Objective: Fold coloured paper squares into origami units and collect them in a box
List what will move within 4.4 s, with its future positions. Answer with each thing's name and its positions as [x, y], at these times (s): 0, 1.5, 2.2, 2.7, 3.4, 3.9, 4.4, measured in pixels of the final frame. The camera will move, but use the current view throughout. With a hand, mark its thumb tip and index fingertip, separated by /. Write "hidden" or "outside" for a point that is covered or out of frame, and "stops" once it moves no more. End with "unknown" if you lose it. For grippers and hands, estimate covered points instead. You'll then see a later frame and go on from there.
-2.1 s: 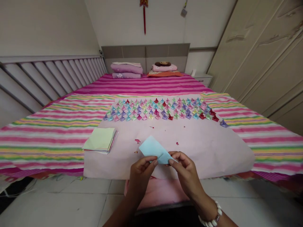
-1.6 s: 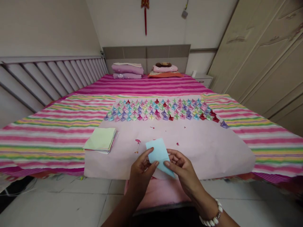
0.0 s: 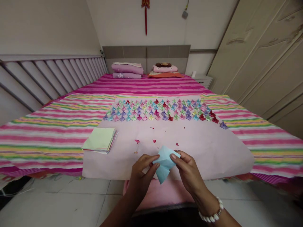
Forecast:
light blue origami paper: [165, 162] [158, 169] [162, 163] [163, 169] [163, 170] [162, 166] [163, 162]
left hand: [157, 164]/[161, 157] [158, 159]/[156, 165] [155, 159]/[153, 167] [157, 163]/[154, 171] [157, 164]/[154, 172] [157, 162]/[154, 170] [158, 156]/[160, 156]
right hand: [171, 155]/[172, 162] [155, 167]/[164, 172] [162, 155]/[165, 164] [165, 151]/[169, 165] [165, 151]/[168, 165] [162, 161]/[162, 161] [162, 160]/[161, 162]

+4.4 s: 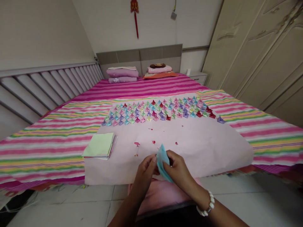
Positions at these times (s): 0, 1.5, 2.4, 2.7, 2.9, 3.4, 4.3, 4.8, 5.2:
light blue origami paper: [162, 162] [159, 160] [157, 155] [157, 157] [159, 159] [161, 155] [159, 159] [158, 158] [157, 154]
left hand: [158, 157]/[160, 157] [164, 178]/[163, 153] [159, 157]/[158, 161] [155, 152]/[155, 157] [157, 153]/[156, 152] [157, 162]/[156, 152] [154, 164]/[161, 162] [155, 171]/[164, 160] [157, 158]/[157, 153]
right hand: [162, 161]/[160, 162] [165, 153]/[163, 153] [155, 166]/[158, 169] [155, 167]/[158, 171] [158, 163]/[162, 169] [159, 161]/[163, 166] [162, 161]/[162, 170] [161, 162]/[160, 165] [159, 159]/[160, 164]

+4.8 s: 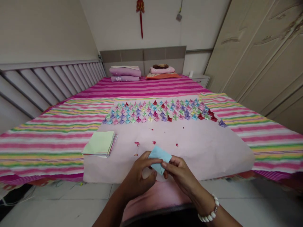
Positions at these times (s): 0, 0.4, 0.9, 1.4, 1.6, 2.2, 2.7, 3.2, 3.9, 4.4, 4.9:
light blue origami paper: [160, 158] [158, 155] [161, 160] [163, 153] [161, 157] [164, 164] [160, 163] [160, 163] [161, 169] [160, 167] [158, 164]
left hand: [155, 171]/[166, 161] [159, 158]/[158, 153] [156, 156]/[156, 163] [162, 159]/[162, 166] [157, 160]/[157, 167] [162, 170]/[166, 176] [158, 165]/[160, 161] [160, 164]/[163, 168] [158, 165]/[160, 167] [162, 165]/[160, 163] [157, 161]/[158, 164]
right hand: [162, 163]/[161, 166] [160, 160]/[161, 165] [162, 161]/[164, 164] [164, 156]/[164, 159] [170, 159]/[162, 154] [165, 163]/[165, 165] [163, 162]/[163, 163] [161, 163]/[162, 164] [167, 168]/[163, 163] [161, 163]/[164, 165] [169, 161]/[169, 159]

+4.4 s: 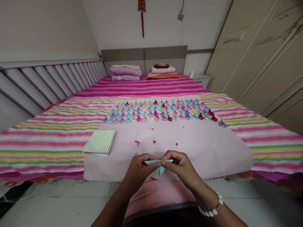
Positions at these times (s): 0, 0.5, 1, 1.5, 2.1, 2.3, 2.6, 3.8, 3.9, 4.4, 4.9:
light blue origami paper: [160, 165] [158, 163] [160, 165] [162, 160] [165, 164] [165, 164] [165, 164] [161, 156] stops
left hand: [161, 164]/[160, 162] [157, 160]/[157, 163] [160, 160]/[158, 162] [155, 156]/[153, 147] [160, 162]/[159, 169] [161, 163]/[159, 171] [160, 163]/[159, 169] [161, 157]/[163, 151] [161, 158]/[162, 150] [159, 158]/[158, 149] [158, 156]/[159, 150]
right hand: [161, 161]/[164, 164] [168, 160]/[169, 158] [164, 161]/[166, 164] [165, 157]/[168, 162] [166, 153]/[166, 161] [166, 155]/[166, 161] [166, 155]/[165, 161] [165, 156]/[161, 153] stops

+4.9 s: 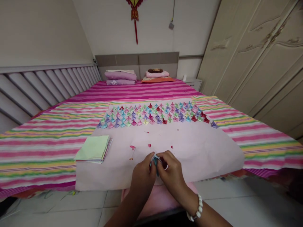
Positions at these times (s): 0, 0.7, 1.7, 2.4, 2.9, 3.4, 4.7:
light blue origami paper: [156, 161] [156, 164] [156, 171] [153, 167] [157, 163] [155, 165] [156, 168]
left hand: [153, 161]/[154, 154] [152, 164]/[156, 156] [158, 162]/[157, 163] [154, 155]/[154, 161] [154, 163]/[156, 158] [156, 173]/[155, 160] [158, 164]/[156, 162]
right hand: [160, 160]/[155, 158] [163, 163]/[155, 160] [154, 165]/[158, 168] [155, 167]/[160, 176] [159, 160]/[160, 166] [161, 166]/[158, 158] [157, 165]/[157, 151]

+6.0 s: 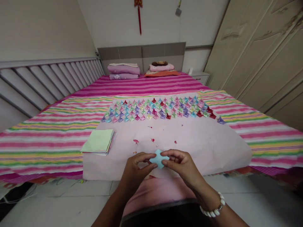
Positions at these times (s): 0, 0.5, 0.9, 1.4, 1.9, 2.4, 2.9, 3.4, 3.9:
left hand: [157, 165]/[157, 156] [154, 160]/[156, 157] [158, 160]/[160, 162] [156, 160]/[153, 165] [157, 158]/[156, 164] [157, 155]/[156, 164] [152, 153]/[157, 151] [156, 159]/[155, 149] [158, 156]/[157, 149]
right hand: [162, 161]/[161, 155] [162, 160]/[160, 156] [160, 161]/[160, 161] [162, 157]/[163, 158] [166, 153]/[167, 157] [164, 156]/[161, 153] [165, 154]/[162, 155] [162, 160]/[163, 156] [164, 158]/[162, 160]

